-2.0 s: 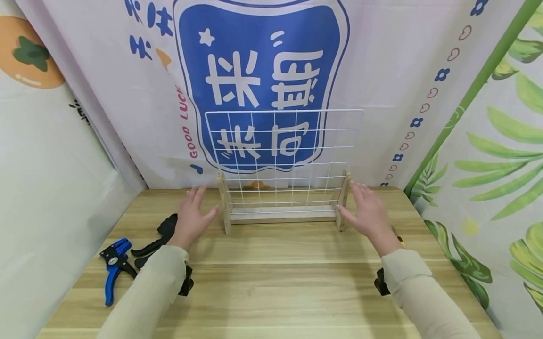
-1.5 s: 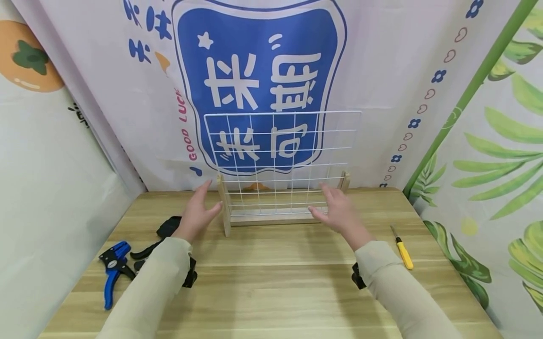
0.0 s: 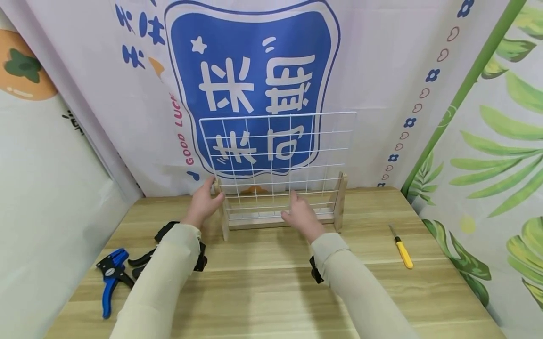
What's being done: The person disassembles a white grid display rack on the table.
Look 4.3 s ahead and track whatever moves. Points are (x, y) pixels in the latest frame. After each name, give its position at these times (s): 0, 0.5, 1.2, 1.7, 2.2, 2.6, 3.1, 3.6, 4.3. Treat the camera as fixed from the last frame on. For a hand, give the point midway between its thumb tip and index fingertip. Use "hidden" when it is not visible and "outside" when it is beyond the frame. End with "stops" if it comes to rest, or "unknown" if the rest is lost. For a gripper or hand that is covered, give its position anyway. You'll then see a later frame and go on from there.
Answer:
white wire grid panel: (281, 169) (281, 169) (280, 170) (281, 174) (281, 178) (282, 180) (282, 184) (281, 188) (278, 194)
wooden rack stand: (280, 222) (279, 222) (279, 224) (281, 228) (281, 231) (282, 235) (282, 239) (281, 243) (278, 249)
left hand: (212, 183) (212, 183) (215, 191) (214, 194) (215, 202) (216, 209) (215, 217) (211, 223) (204, 229)
right hand: (281, 201) (279, 201) (278, 202) (278, 204) (275, 206) (275, 208) (276, 210) (275, 214) (273, 220)

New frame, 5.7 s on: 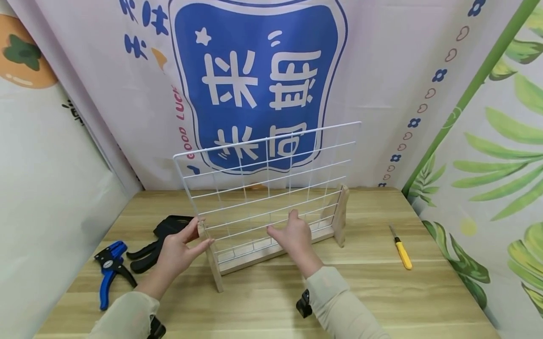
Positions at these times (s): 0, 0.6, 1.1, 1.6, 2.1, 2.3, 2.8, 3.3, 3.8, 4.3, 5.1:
white wire grid panel: (277, 196) (276, 196) (274, 194) (274, 193) (276, 191) (275, 190) (277, 186) (276, 184) (276, 183) (276, 181) (275, 175)
right hand: (272, 222) (272, 221) (271, 221) (271, 220) (272, 218) (272, 217) (271, 216) (272, 215) (272, 214) (271, 212) (271, 209)

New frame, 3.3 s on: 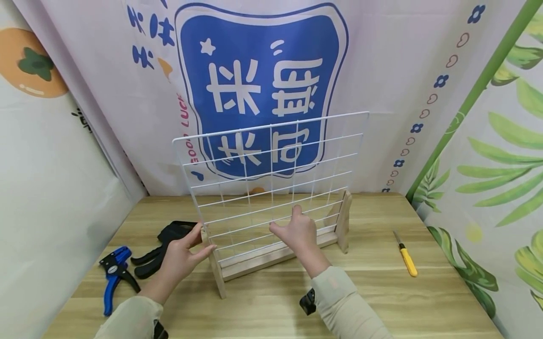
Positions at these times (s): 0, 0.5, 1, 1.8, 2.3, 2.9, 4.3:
white wire grid panel: (279, 189) (279, 188) (279, 186) (278, 180) (278, 176) (278, 174) (274, 162)
right hand: (275, 220) (275, 219) (274, 217) (274, 214) (274, 211) (274, 210) (274, 205)

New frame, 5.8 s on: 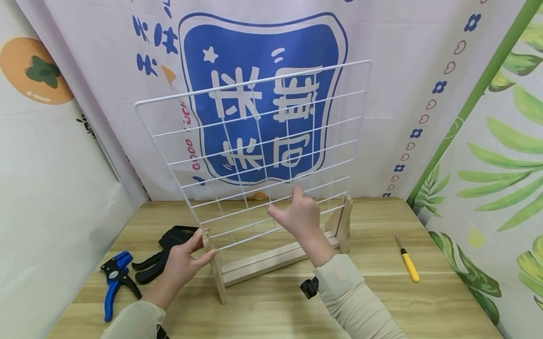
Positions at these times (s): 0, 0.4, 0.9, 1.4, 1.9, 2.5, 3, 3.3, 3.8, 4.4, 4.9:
white wire grid panel: (269, 161) (270, 157) (271, 154) (270, 151) (268, 148) (266, 144) (275, 153) (284, 161) (308, 174) (321, 193) (329, 203)
wooden rack stand: (281, 258) (281, 258) (281, 259) (281, 258) (281, 258) (281, 258) (279, 259) (279, 259) (279, 259) (273, 258) (268, 258)
left hand: (205, 241) (205, 240) (205, 240) (205, 241) (206, 240) (204, 242) (204, 244) (204, 243) (205, 242) (197, 243) (193, 245)
right hand: (273, 203) (273, 200) (274, 198) (273, 196) (273, 194) (274, 193) (279, 201) (286, 209) (299, 220) (311, 233) (319, 241)

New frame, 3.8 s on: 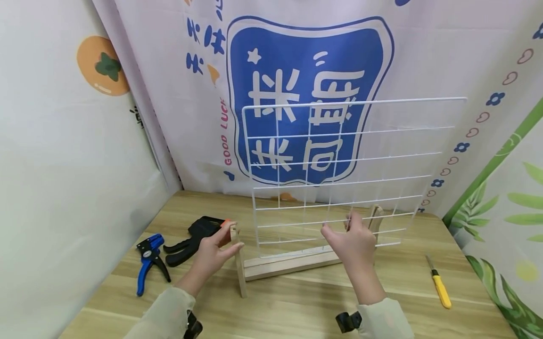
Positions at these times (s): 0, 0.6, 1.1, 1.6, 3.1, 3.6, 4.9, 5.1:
white wire grid panel: (341, 179) (352, 199) (360, 210) (365, 221) (368, 238) (365, 241) (360, 246) (359, 247)
wooden rack stand: (304, 260) (297, 258) (292, 258) (287, 256) (264, 249) (257, 246) (242, 242) (240, 241)
left hand: (234, 234) (227, 234) (223, 235) (216, 236) (191, 238) (184, 239) (172, 246) (171, 247)
right hand: (328, 223) (339, 238) (346, 247) (351, 254) (359, 267) (359, 270) stops

